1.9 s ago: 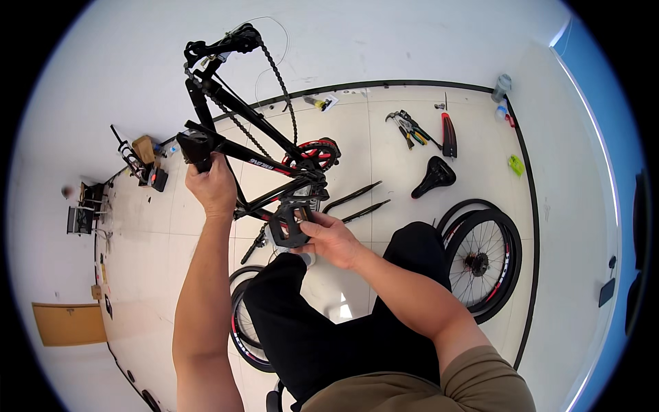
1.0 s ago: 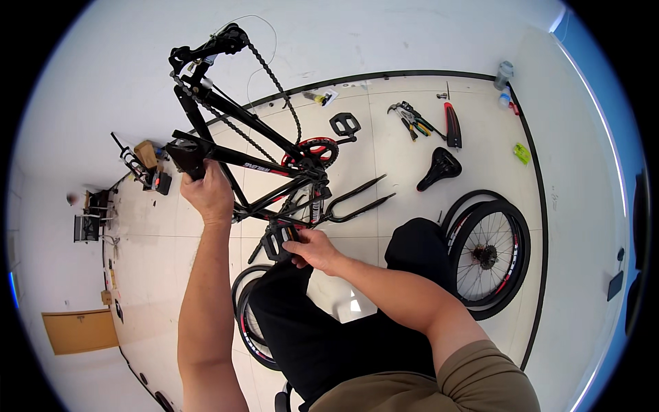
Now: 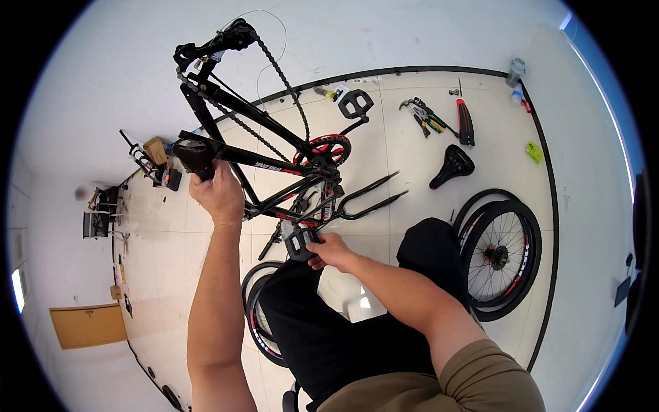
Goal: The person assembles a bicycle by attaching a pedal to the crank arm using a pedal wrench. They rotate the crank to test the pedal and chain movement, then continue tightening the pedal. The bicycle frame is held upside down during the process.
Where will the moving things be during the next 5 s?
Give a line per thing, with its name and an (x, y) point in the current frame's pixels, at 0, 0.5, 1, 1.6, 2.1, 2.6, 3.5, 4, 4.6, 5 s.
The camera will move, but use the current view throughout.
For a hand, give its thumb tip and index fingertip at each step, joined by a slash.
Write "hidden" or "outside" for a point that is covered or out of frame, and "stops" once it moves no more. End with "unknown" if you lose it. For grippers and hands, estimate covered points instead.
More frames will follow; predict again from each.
black pedal on crank arm: (301, 243) (317, 242) (350, 230) (368, 222) (376, 215) (391, 205) (401, 196) (407, 191) (393, 188) (380, 191)
bicycle chain: (256, 135) (257, 136) (256, 137) (254, 135) (248, 136) (244, 128) (244, 128) (249, 129) stops
right hand: (308, 246)/(309, 249) (321, 242)/(324, 245) (354, 231)/(357, 232) (373, 224)/(375, 223) (378, 217)/(383, 217) (391, 209)/(400, 209) (405, 204)/(409, 198) (413, 193)/(415, 188) (404, 184)/(399, 183) (392, 185)/(385, 184)

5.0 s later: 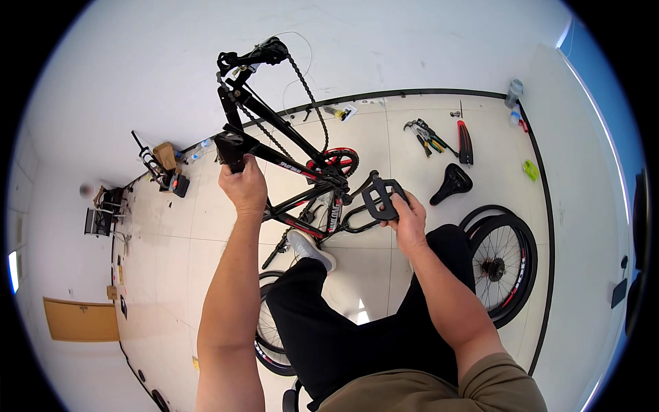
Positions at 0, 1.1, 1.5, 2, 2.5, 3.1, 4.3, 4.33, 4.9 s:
black pedal on crank arm: (385, 200) (339, 214) (321, 224) (307, 232) (303, 240) (308, 247) (333, 247) (333, 246) (359, 239)
right hand: (396, 194)/(390, 194) (345, 218)/(338, 209) (323, 231)/(318, 226) (305, 246)/(306, 243) (300, 253)/(304, 252) (304, 258)/(310, 255) (330, 257)/(337, 254) (331, 257)/(338, 253) (359, 247)/(362, 244)

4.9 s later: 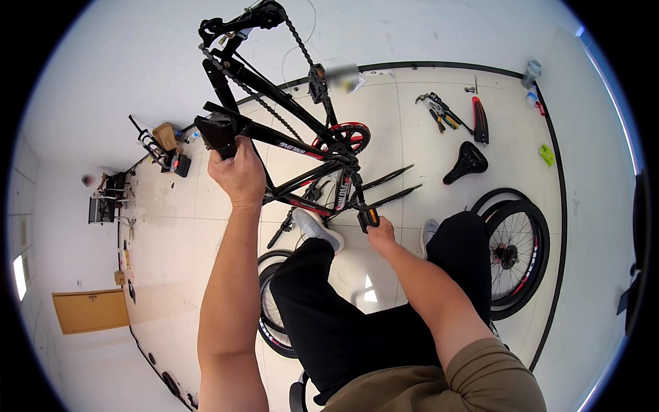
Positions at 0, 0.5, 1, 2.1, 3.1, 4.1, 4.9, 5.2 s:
black and red bicycle frame: (305, 150) (319, 141) (305, 150) (305, 152) (309, 151) (306, 147) (308, 147) (310, 152)
black pedal on crank arm: (369, 218) (396, 207) (402, 203) (424, 189) (419, 178) (349, 199) (312, 222) (310, 229)
bicycle chain: (280, 118) (286, 102) (253, 98) (311, 72) (314, 71) (269, 111) (276, 113) (278, 115)
left hand: (240, 135)/(241, 142) (259, 120)/(258, 129) (250, 128)/(247, 136) (255, 124)/(253, 136) (250, 128)/(250, 139) (248, 131)/(246, 138) (247, 129)/(246, 135) (246, 135)/(246, 141)
right hand: (369, 227)/(372, 223) (400, 216)/(401, 213) (406, 213)/(407, 207) (429, 195)/(430, 188) (426, 178)/(424, 177) (362, 200)/(353, 200) (319, 225)/(317, 229) (316, 235)/(320, 236)

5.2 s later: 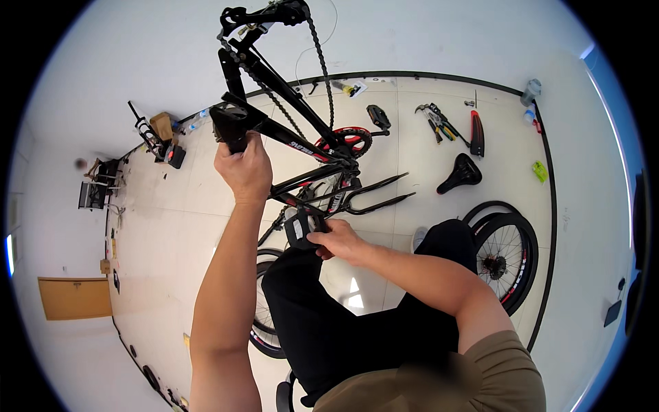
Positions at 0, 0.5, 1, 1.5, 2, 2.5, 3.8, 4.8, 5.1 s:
black pedal on crank arm: (305, 230) (304, 235) (316, 237) (331, 235) (353, 229) (368, 221) (402, 201) (425, 186) (426, 184)
bicycle chain: (284, 113) (283, 121) (286, 119) (286, 118) (282, 122) (285, 116) (324, 73) (315, 68) (319, 75)
left hand: (250, 130)/(249, 136) (236, 138)/(238, 130) (237, 139)/(240, 131) (236, 138)/(239, 131) (238, 140)/(242, 134) (237, 136)/(241, 143) (247, 126)/(246, 134) (273, 117)/(264, 116) (273, 117)/(264, 113)
right hand: (310, 236)/(314, 237) (308, 244)/(314, 237) (324, 242)/(325, 238) (342, 236)/(341, 235) (361, 228)/(359, 229) (371, 222)/(372, 222) (404, 203)/(402, 200) (425, 195)/(430, 181) (423, 194)/(429, 179)

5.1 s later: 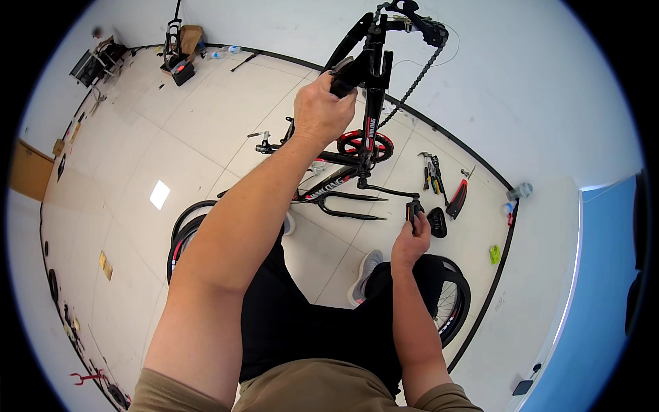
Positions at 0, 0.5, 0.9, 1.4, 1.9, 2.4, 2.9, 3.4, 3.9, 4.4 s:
black and red bicycle frame: (360, 144) (359, 145) (361, 143) (362, 142) (362, 141) (360, 138) (359, 135) (349, 136) (348, 138) (344, 137)
black pedal on crank arm: (415, 215) (414, 210) (411, 207) (397, 203) (400, 203) (369, 197) (337, 194) (312, 198) (298, 204) (289, 207)
bicycle chain: (412, 88) (411, 87) (414, 87) (414, 86) (413, 88) (408, 85) (413, 84) (347, 94) (359, 99) (351, 96)
left hand: (354, 90)/(345, 81) (354, 90)/(345, 80) (355, 86)/(341, 89) (353, 87)/(339, 87) (353, 91)/(347, 77) (347, 86)/(334, 90) (347, 89)/(336, 89) (312, 88)/(311, 94) (314, 87)/(315, 93) (308, 90)/(313, 88)
right hand: (409, 222)/(419, 213) (405, 218)/(414, 207) (393, 221)/(398, 206) (365, 228)/(374, 203) (408, 221)/(412, 210) (386, 205)/(372, 200) (348, 200)/(338, 200) (321, 200)/(312, 208) (301, 207)/(297, 214) (296, 211)/(293, 213)

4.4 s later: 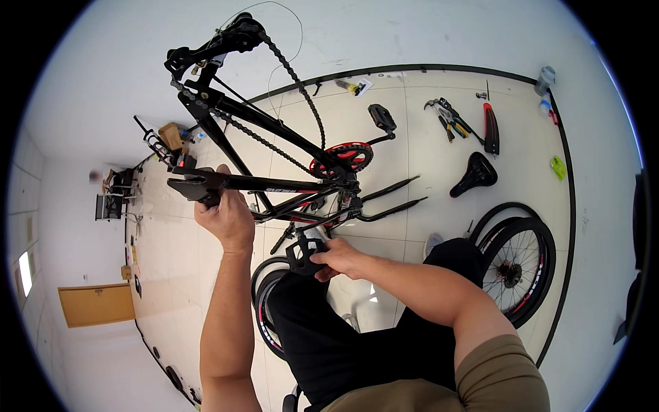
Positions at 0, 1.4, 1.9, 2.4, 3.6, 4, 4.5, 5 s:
black and red bicycle frame: (290, 186) (292, 187) (293, 186) (296, 190) (303, 186) stops
black pedal on crank arm: (307, 255) (343, 246) (345, 244) (362, 236) hidden (311, 249) stops
bicycle chain: (268, 144) (272, 147) (276, 142) (275, 146) (274, 172) (273, 177) (273, 177) (277, 162)
left hand: (225, 176)/(227, 171) (219, 173)/(222, 164) (223, 174)/(226, 166) (210, 180)/(219, 188) (208, 175)/(216, 199) stops
right hand: (313, 257)/(315, 258) (352, 247)/(350, 250) (356, 235)/(362, 238) (304, 173)/(288, 182) (283, 177)/(281, 183) (281, 180)/(279, 186) (282, 179)/(280, 184) (295, 170)/(292, 179)

